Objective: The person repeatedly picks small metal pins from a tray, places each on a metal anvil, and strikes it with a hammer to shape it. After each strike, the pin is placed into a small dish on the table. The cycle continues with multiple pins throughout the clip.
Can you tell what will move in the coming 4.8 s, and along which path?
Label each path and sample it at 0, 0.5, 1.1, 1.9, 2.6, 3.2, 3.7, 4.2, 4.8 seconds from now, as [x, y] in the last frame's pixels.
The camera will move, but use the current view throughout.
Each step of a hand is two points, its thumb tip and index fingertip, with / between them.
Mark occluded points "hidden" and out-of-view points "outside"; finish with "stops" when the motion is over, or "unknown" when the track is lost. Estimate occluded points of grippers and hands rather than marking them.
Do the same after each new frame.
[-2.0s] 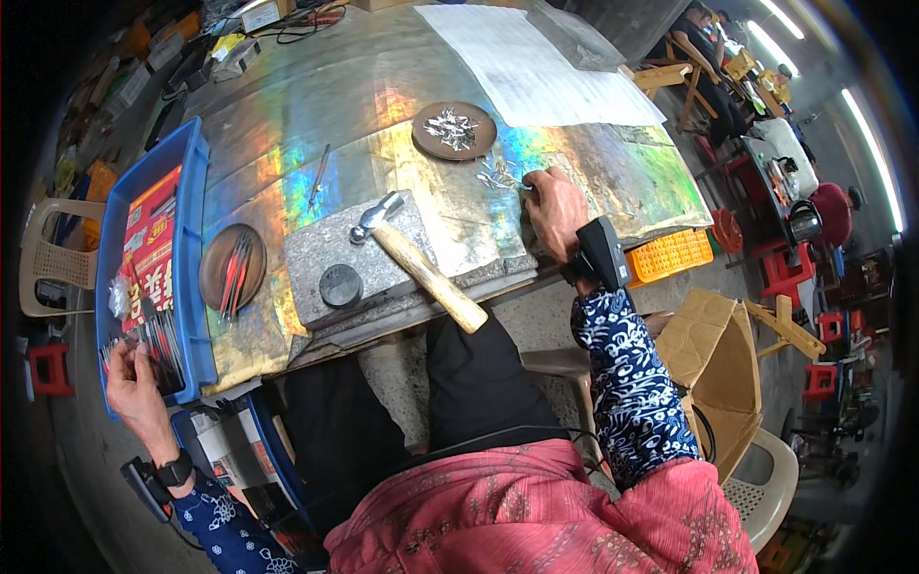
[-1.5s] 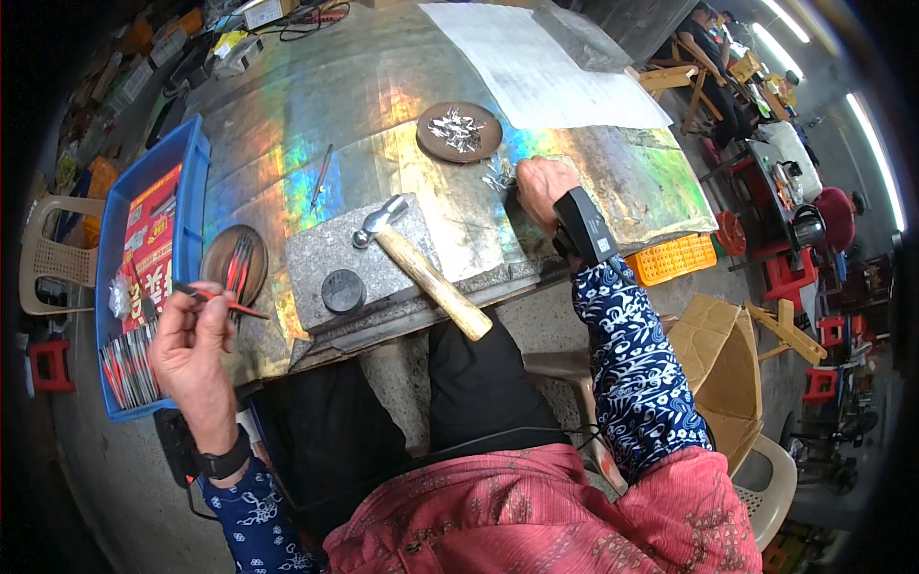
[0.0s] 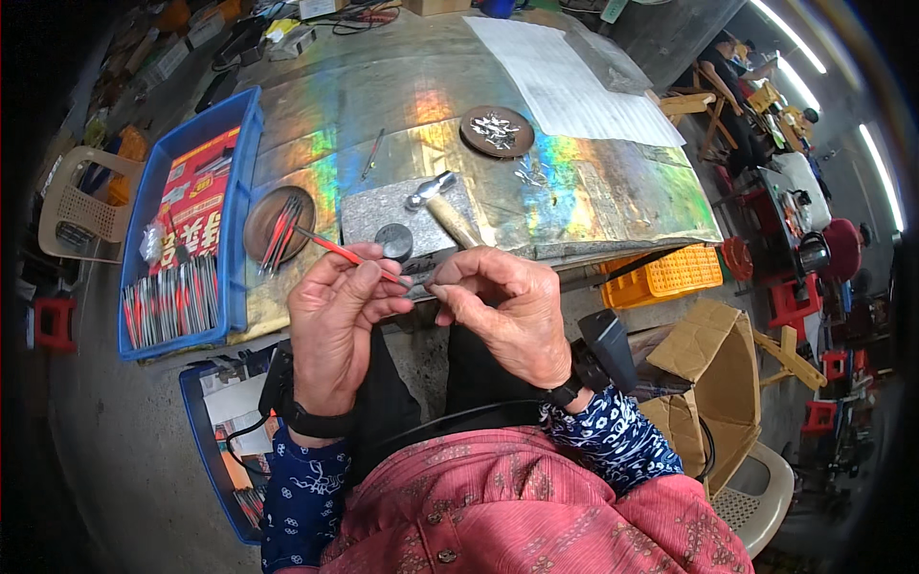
wooden-handled ball-peen hammer: [454, 222] [454, 222] [454, 222] [457, 222] [458, 222] [486, 201] [473, 184] [693, 95] [487, 208]
red and black tweezers: [352, 257] [358, 261] [357, 260] [354, 206] [375, 214] [403, 221] [405, 222] [402, 223] [339, 207]
small metal pin: [427, 286] [419, 285] [411, 280] [391, 241] hidden hidden hidden hidden [387, 241]
left hand: [367, 262]/[376, 245] [365, 267]/[376, 251] [368, 263]/[377, 251] [375, 222]/[376, 212] [391, 230]/[387, 221] [402, 235]/[398, 222] [402, 236]/[398, 223] [402, 234]/[398, 223] [360, 219]/[367, 209]
right hand: [445, 290]/[440, 283] [430, 290]/[434, 283] [421, 288]/[429, 279] [486, 272]/[485, 229] [486, 271]/[485, 229] [530, 266]/[536, 223] [536, 253]/[533, 195] [649, 233]/[616, 154] [527, 246]/[525, 219]

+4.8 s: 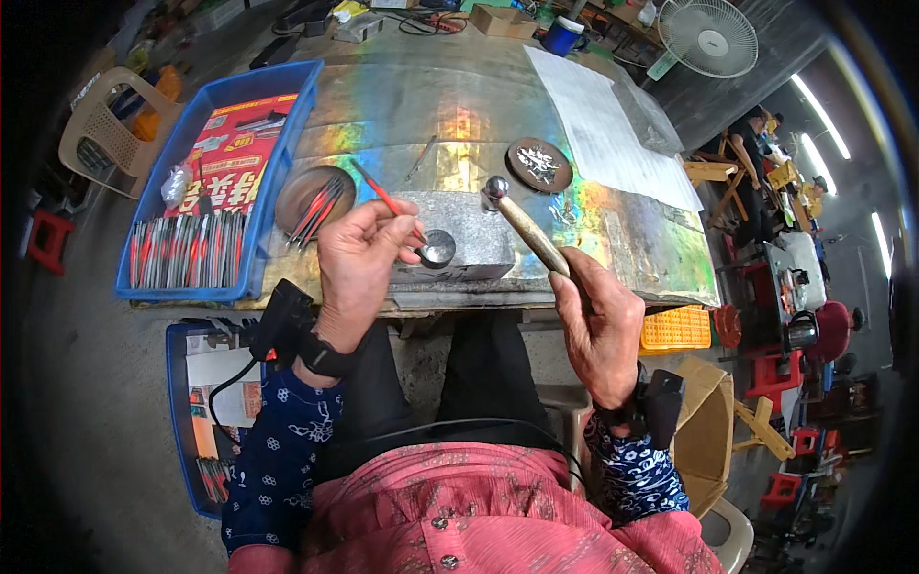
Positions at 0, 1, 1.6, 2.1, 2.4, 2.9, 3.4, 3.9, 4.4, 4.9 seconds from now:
wooden-handled ball-peen hammer: [533, 237] [495, 241] [496, 243] [497, 245] [500, 255] stops
red and black tweezers: [389, 201] [322, 201] hidden hidden hidden hidden hidden hidden hidden hidden
red and black tweezers: hidden hidden hidden [211, 215] [199, 217] [195, 215] [309, 219] [372, 224] [386, 220] [382, 220]
left hand: [408, 218]/[415, 210] [313, 226]/[316, 226] [218, 223]/[216, 194] [217, 235]/[218, 204] [205, 238]/[199, 212] [203, 228]/[194, 220] [315, 216]/[316, 206] [382, 229]/[389, 219] [395, 233]/[399, 225] [396, 234]/[397, 225]
right hand: [562, 279]/[565, 254] [508, 289]/[520, 248] [510, 287]/[521, 247] [501, 289]/[518, 250] [542, 264]/[548, 252] [572, 242]/[577, 235] [571, 234]/[572, 231] [571, 231]/[573, 229] [577, 231]/[586, 226] [568, 240]/[567, 226]

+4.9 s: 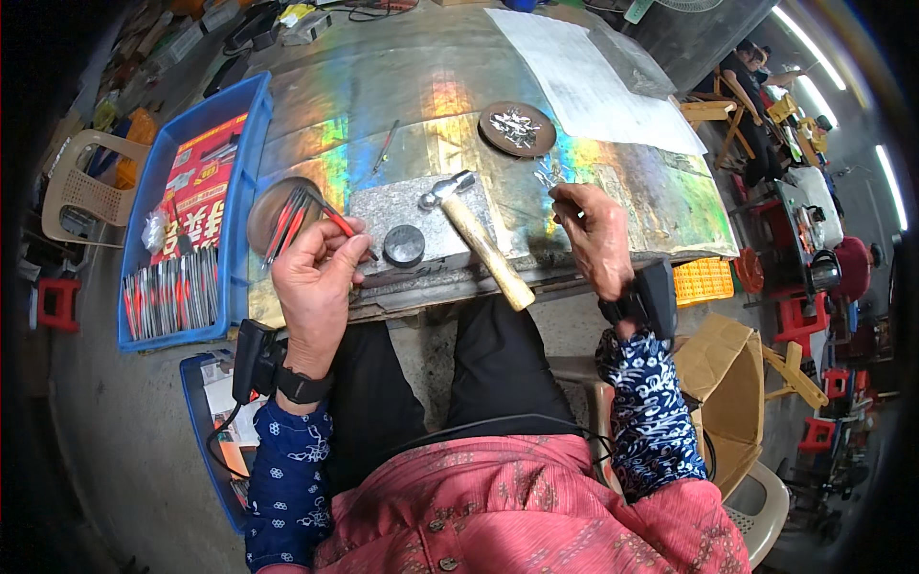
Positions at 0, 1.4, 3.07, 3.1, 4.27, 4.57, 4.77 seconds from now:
wooden-handled ball-peen hammer: [478, 241] [478, 241] [473, 224] [473, 222] [491, 198] [743, 144] [494, 204]
red and black tweezers: [345, 227] [360, 270] [401, 227] [402, 226] [415, 221] stops
small metal pin: [551, 192] [426, 300] hidden hidden hidden hidden hidden
left hand: [362, 238]/[362, 229] [379, 275]/[384, 262] [404, 239]/[399, 227] [408, 241]/[401, 227] [413, 237]/[407, 224] unknown
right hand: [559, 207]/[555, 192] [438, 302]/[445, 294] [500, 271]/[503, 231] [502, 268]/[506, 228] [546, 277]/[540, 221] [642, 284]/[659, 173] [548, 278]/[538, 226]

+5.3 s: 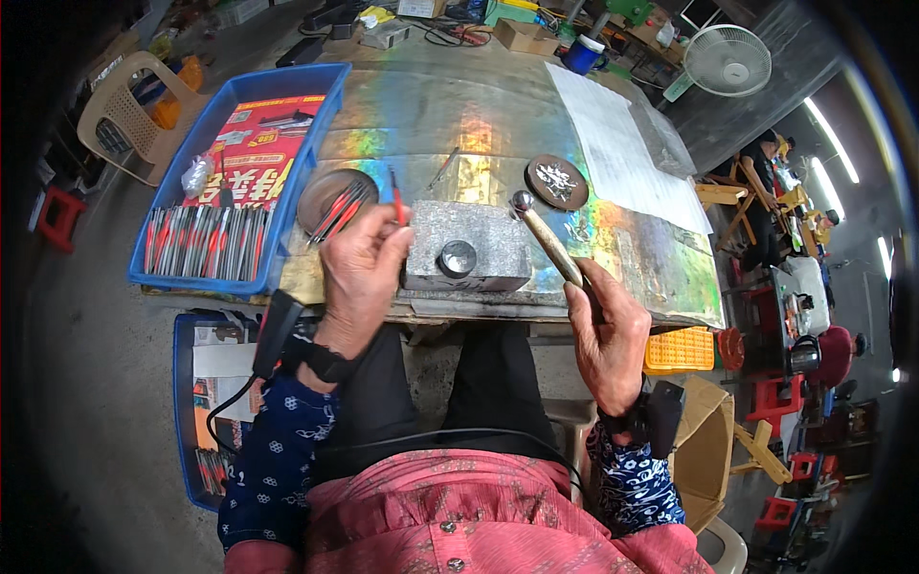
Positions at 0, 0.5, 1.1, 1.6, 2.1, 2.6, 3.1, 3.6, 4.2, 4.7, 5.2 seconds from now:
wooden-handled ball-peen hammer: [551, 247] [519, 251] [512, 250] [514, 252] [515, 256] stops
red and black tweezers: [399, 208] [346, 212] [342, 202] hidden hidden hidden hidden hidden hidden hidden hidden
red and black tweezers: hidden hidden hidden hidden [244, 217] [226, 220] [365, 218] [390, 224] [388, 227] [387, 225] [413, 231]
left hand: [404, 231]/[405, 214] [328, 227]/[328, 227] [337, 222]/[336, 216] [258, 233]/[255, 203] [243, 235]/[246, 209] [234, 224]/[229, 224] [371, 217]/[369, 213] [403, 229]/[402, 228] [398, 235]/[394, 227] [393, 236]/[392, 221] [429, 249]/[430, 236]
right hand: [575, 290]/[581, 260] [541, 299]/[546, 260] [523, 298]/[536, 259] [525, 298]/[538, 259] [529, 292]/[546, 261] [589, 271]/[592, 261] [598, 258]/[598, 248] [582, 243]/[581, 247] [578, 242]/[581, 243] [562, 259]/[567, 252] [525, 293]/[524, 276]

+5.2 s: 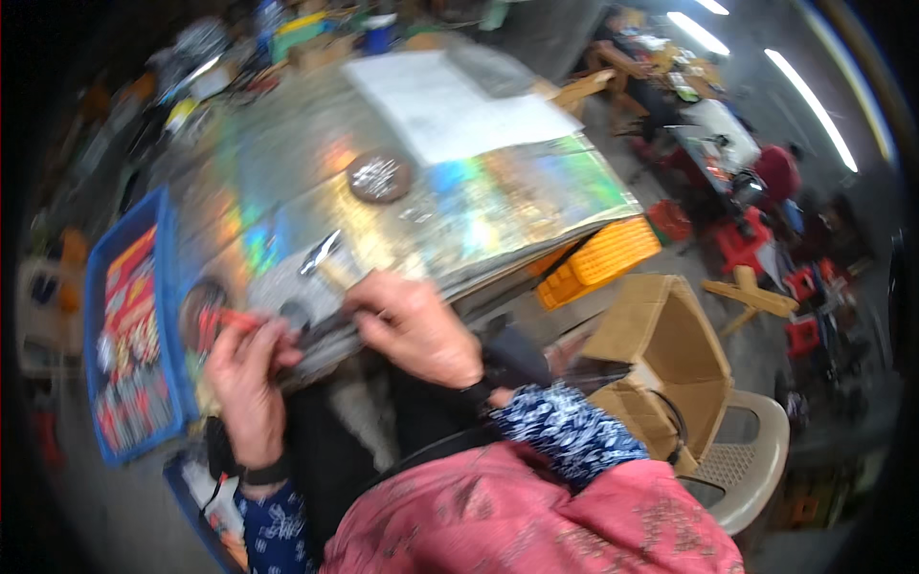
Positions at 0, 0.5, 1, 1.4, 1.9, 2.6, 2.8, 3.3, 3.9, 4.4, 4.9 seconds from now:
wooden-handled ball-peen hammer: [337, 276] [337, 276] [337, 276] [337, 276] [337, 276] [341, 281] [344, 280] [350, 277] [317, 275] [300, 285] [369, 147]
red and black tweezers: [244, 321] [264, 337] [267, 337] [269, 339] [271, 345] [250, 299] [255, 298] [280, 299] [294, 297] stops
small metal pin: hidden [318, 349] [320, 351] [320, 353] [320, 354] [292, 320] [293, 319] hidden hidden hidden hidden
left hand: [263, 328]/[262, 315] [275, 340]/[278, 325] [277, 343]/[281, 326] [281, 343]/[285, 329] [283, 349]/[287, 335] [273, 307]/[271, 299] [280, 306]/[276, 299] [290, 312]/[285, 305] [296, 311]/[289, 301] stops
right hand: [362, 318]/[349, 304] [336, 350]/[327, 337] [334, 351]/[326, 341] [335, 352]/[327, 343] [326, 359]/[328, 352] [373, 313]/[364, 283] [376, 317]/[366, 279] [385, 309]/[374, 271] [366, 323]/[350, 282] [372, 316]/[347, 267] [354, 302]/[322, 226]

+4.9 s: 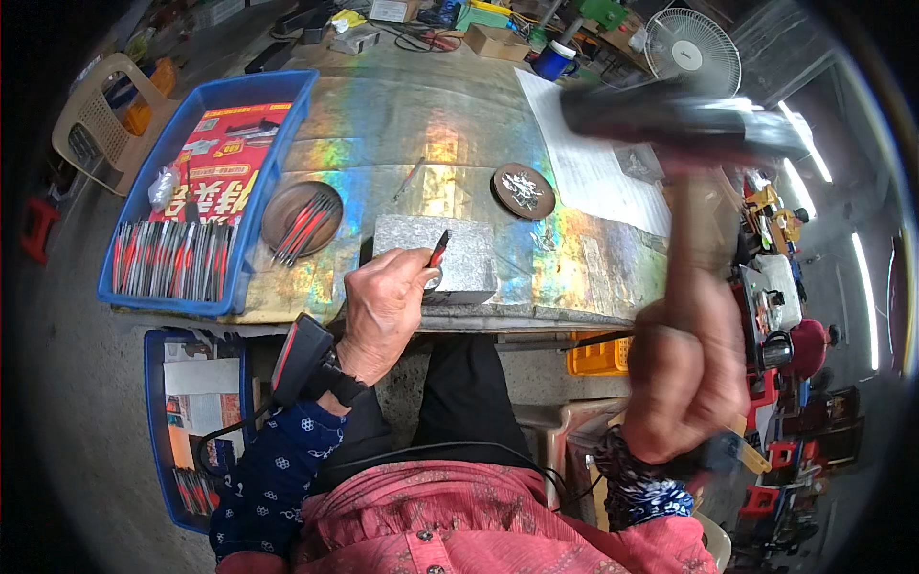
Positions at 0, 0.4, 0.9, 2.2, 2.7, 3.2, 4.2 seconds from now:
wooden-handled ball-peen hammer: [699, 230] [536, 252] [541, 255] [477, 258] [476, 257] [476, 259] [485, 273]
red and black tweezers: [437, 254] [436, 255] [436, 255] [309, 213] [312, 217] hidden hidden
left hand: [428, 269]/[427, 257] [427, 269]/[427, 257] [427, 271]/[427, 259] [297, 241]/[299, 240] [292, 247]/[297, 238] [231, 241]/[233, 213] [204, 256]/[203, 227]
right hand: [608, 312]/[624, 245] [575, 313]/[575, 270] [570, 312]/[568, 276] [486, 302]/[500, 264] [487, 303]/[501, 263] [487, 304]/[503, 263] [533, 277]/[540, 265]

